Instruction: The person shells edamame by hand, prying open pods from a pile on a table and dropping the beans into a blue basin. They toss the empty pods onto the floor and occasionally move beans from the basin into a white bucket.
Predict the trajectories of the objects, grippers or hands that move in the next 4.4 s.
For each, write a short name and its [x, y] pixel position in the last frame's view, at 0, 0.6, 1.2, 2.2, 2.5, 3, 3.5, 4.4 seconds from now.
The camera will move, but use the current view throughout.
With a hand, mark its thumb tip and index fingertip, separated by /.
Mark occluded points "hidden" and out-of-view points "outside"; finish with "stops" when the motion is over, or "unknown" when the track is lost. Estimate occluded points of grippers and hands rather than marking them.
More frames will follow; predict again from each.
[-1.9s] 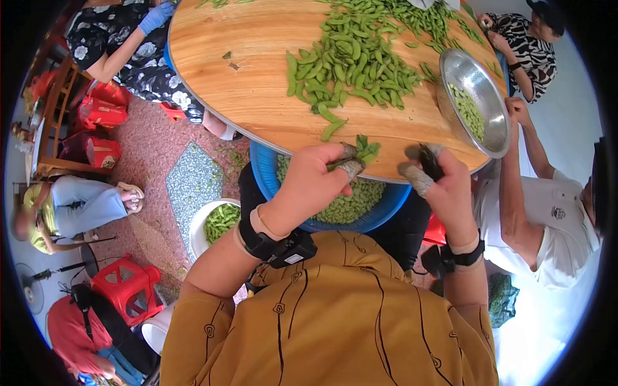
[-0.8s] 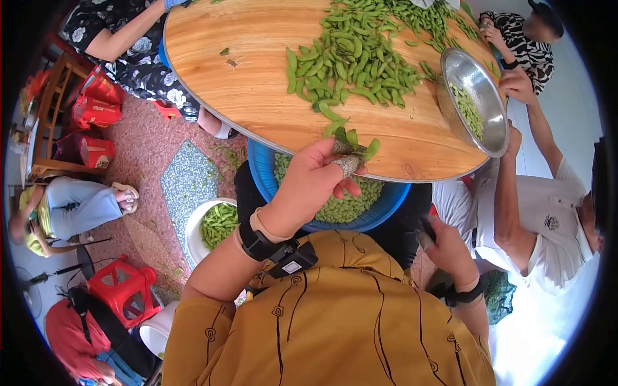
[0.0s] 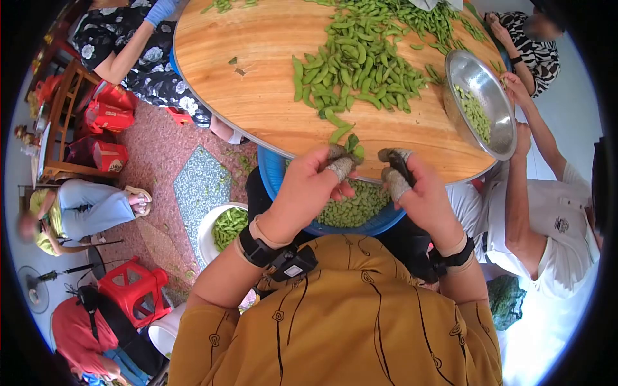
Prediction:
small black tool: [402, 169] [450, 206] [438, 213] [374, 200] [371, 196] [372, 201] [382, 198] [379, 208]
green edamame pod: [358, 152] [354, 144] [382, 187] [354, 190] [353, 191] [355, 201] [356, 201] [356, 225]
left hand: [345, 163]/[355, 161] [340, 157]/[350, 149] [361, 197]/[366, 187] [346, 205]/[353, 201] [338, 203]/[342, 197] [345, 212]/[343, 206] [345, 220]/[353, 217] [346, 239]/[345, 233]
right hand: [390, 180]/[382, 164] [437, 207]/[434, 205] [421, 217]/[422, 208] [381, 218]/[363, 198] [376, 214]/[356, 191] [373, 211]/[359, 205] [378, 214]/[369, 201] [366, 223]/[366, 219]

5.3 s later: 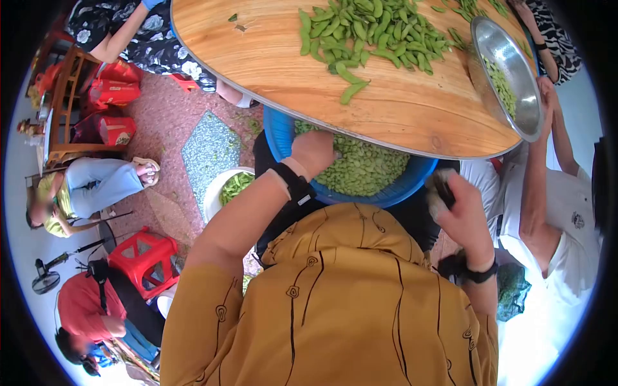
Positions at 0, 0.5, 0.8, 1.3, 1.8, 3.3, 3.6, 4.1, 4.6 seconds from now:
small black tool: [442, 190] [431, 206] [382, 163] [387, 165] [384, 170] [408, 83] [397, 143] [391, 150] [389, 153]
short green edamame pod: hidden hidden [359, 171] [363, 152] [372, 168] hidden hidden hidden hidden
green edamame pod: [351, 92] [351, 92] [351, 92] [351, 92] [351, 92] [358, 91] [352, 101] [367, 136] [369, 151]
left hand: [329, 152]/[327, 145] [337, 161]/[340, 157] [337, 178]/[352, 160] [336, 175]/[355, 172] [348, 180]/[356, 180] [326, 171]/[333, 168] [356, 116]/[373, 121] [350, 161]/[359, 156] [359, 170]/[359, 170]
right hand: [434, 204]/[434, 182] [421, 212]/[421, 200] [368, 178]/[364, 168] [392, 187]/[375, 166] [385, 183]/[367, 173] [382, 89]/[391, 74] [379, 147]/[387, 114] [396, 169]/[374, 141] [384, 168]/[369, 159]

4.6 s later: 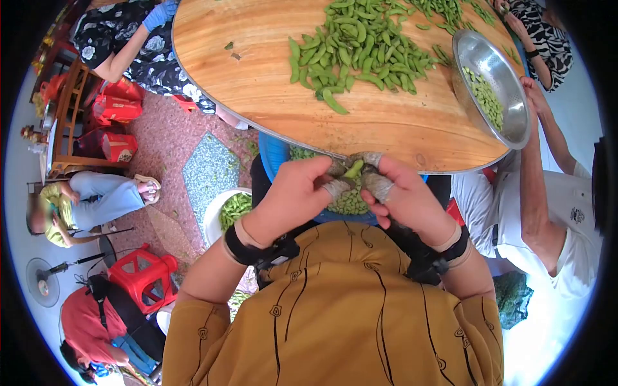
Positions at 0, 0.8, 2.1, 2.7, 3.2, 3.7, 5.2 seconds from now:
small black tool: [371, 172] [364, 189] [359, 97] [373, 140] [381, 150] [362, 154] [367, 171]
green edamame pod: [353, 171] [348, 192] hidden hidden hidden hidden hidden
green edamame pod: [334, 103] [334, 103] [326, 90] [337, 111] [347, 130] [343, 151] [341, 193]
left hand: [344, 189]/[345, 189] [320, 208]/[345, 206] [292, 154]/[305, 148] [300, 152]/[306, 130] [331, 153]/[346, 154] [324, 173]/[332, 164] [327, 194]/[333, 208]
right hand: [366, 186]/[353, 179] [354, 202]/[362, 186] [346, 110]/[352, 97] [367, 142]/[360, 113] [377, 169]/[362, 137] [366, 168]/[342, 146] [351, 190]/[358, 177]

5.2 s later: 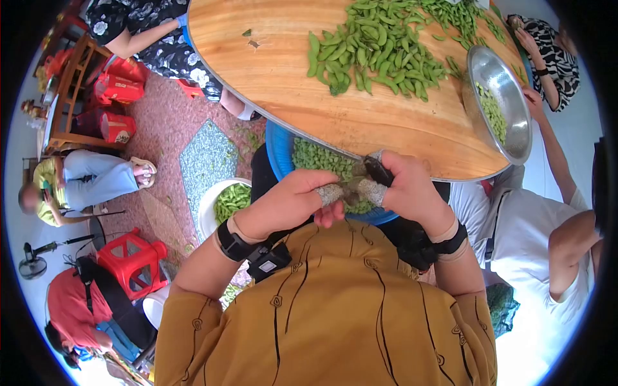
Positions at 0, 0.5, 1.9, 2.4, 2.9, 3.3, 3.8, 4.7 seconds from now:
small black tool: [379, 172] [363, 184] [390, 110] [387, 134] [366, 156] [375, 172] [374, 170] [376, 185]
green edamame pod: [351, 191] [340, 184] hidden hidden hidden hidden hidden hidden
green edamame pod: hidden hidden [365, 115] [358, 137] [339, 176] [351, 160] [355, 165] [354, 183]
left hand: [338, 191]/[342, 205] [311, 203]/[335, 198] [332, 162]/[345, 153] [349, 156]/[356, 146] [302, 214]/[300, 198] [336, 178]/[349, 167] [328, 173]/[343, 166] [339, 187]/[347, 191]
right hand: [362, 188]/[368, 176] [362, 194]/[367, 185] [372, 119]/[379, 108] [367, 145]/[368, 139] [351, 167]/[349, 168] [377, 193]/[361, 165] [379, 191]/[357, 162] [384, 202]/[361, 186]

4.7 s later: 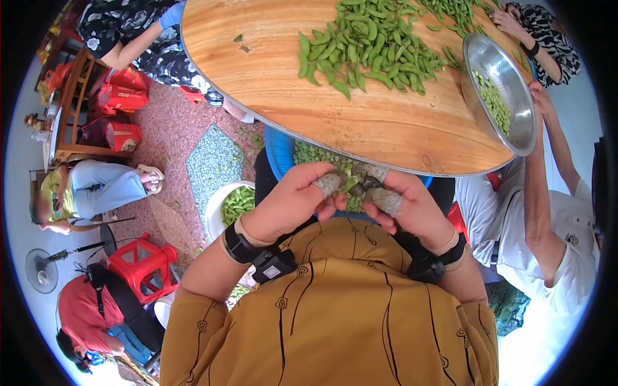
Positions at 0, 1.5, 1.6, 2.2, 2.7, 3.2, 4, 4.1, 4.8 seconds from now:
small black tool: [371, 183] [353, 86] [360, 93] [369, 158] [371, 163] [377, 183] [349, 168] [351, 132] [346, 63]
green edamame pod: [342, 89] [342, 89] [335, 96] [344, 145] [347, 155] [350, 172] hidden hidden hidden
left hand: [334, 187]/[343, 190] [283, 207]/[276, 197] [301, 185]/[300, 173] [330, 161]/[345, 160] [332, 173]/[339, 164] [339, 171]/[349, 175] [305, 208]/[296, 202] [273, 221]/[264, 212] [320, 171]/[329, 160]
right hand: [380, 200]/[356, 185] [350, 96]/[361, 89] [350, 104]/[361, 96] [369, 174]/[354, 139] [374, 180]/[348, 158] [363, 190]/[359, 169] [354, 174]/[358, 168] [350, 137]/[355, 131] [343, 77]/[351, 65]

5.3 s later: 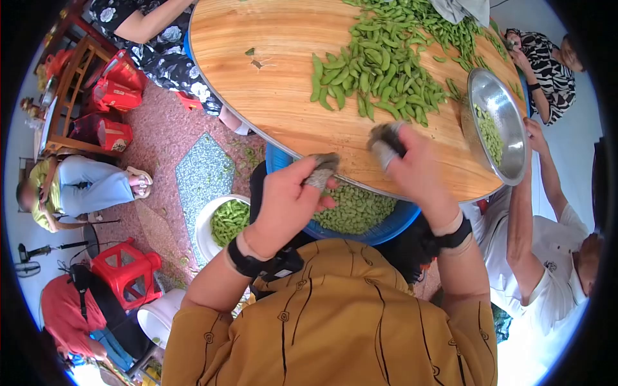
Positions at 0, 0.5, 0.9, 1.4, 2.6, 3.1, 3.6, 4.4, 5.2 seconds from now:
small black tool: [391, 140] [405, 137] [414, 179] [377, 194] [377, 212] [378, 216] [363, 216] [384, 210] [368, 211]
green edamame pod: hidden [373, 134] [371, 174] [346, 184] [357, 214] [352, 210] [349, 220] [369, 216] [353, 208]
left hand: [319, 175]/[333, 164] [284, 219]/[283, 202] [354, 188]/[366, 190] [334, 202]/[346, 185] [347, 223]/[351, 230] [341, 225]/[355, 217] [343, 233]/[349, 228] [346, 228]/[356, 237] [342, 220]/[348, 220]
right hand: [375, 147]/[379, 135] [391, 145]/[396, 122] [397, 189]/[400, 158] [377, 211]/[364, 184] [373, 226]/[366, 219] [375, 227]/[376, 212] [362, 229]/[368, 218] [370, 224]/[363, 221] [367, 225]/[374, 215]

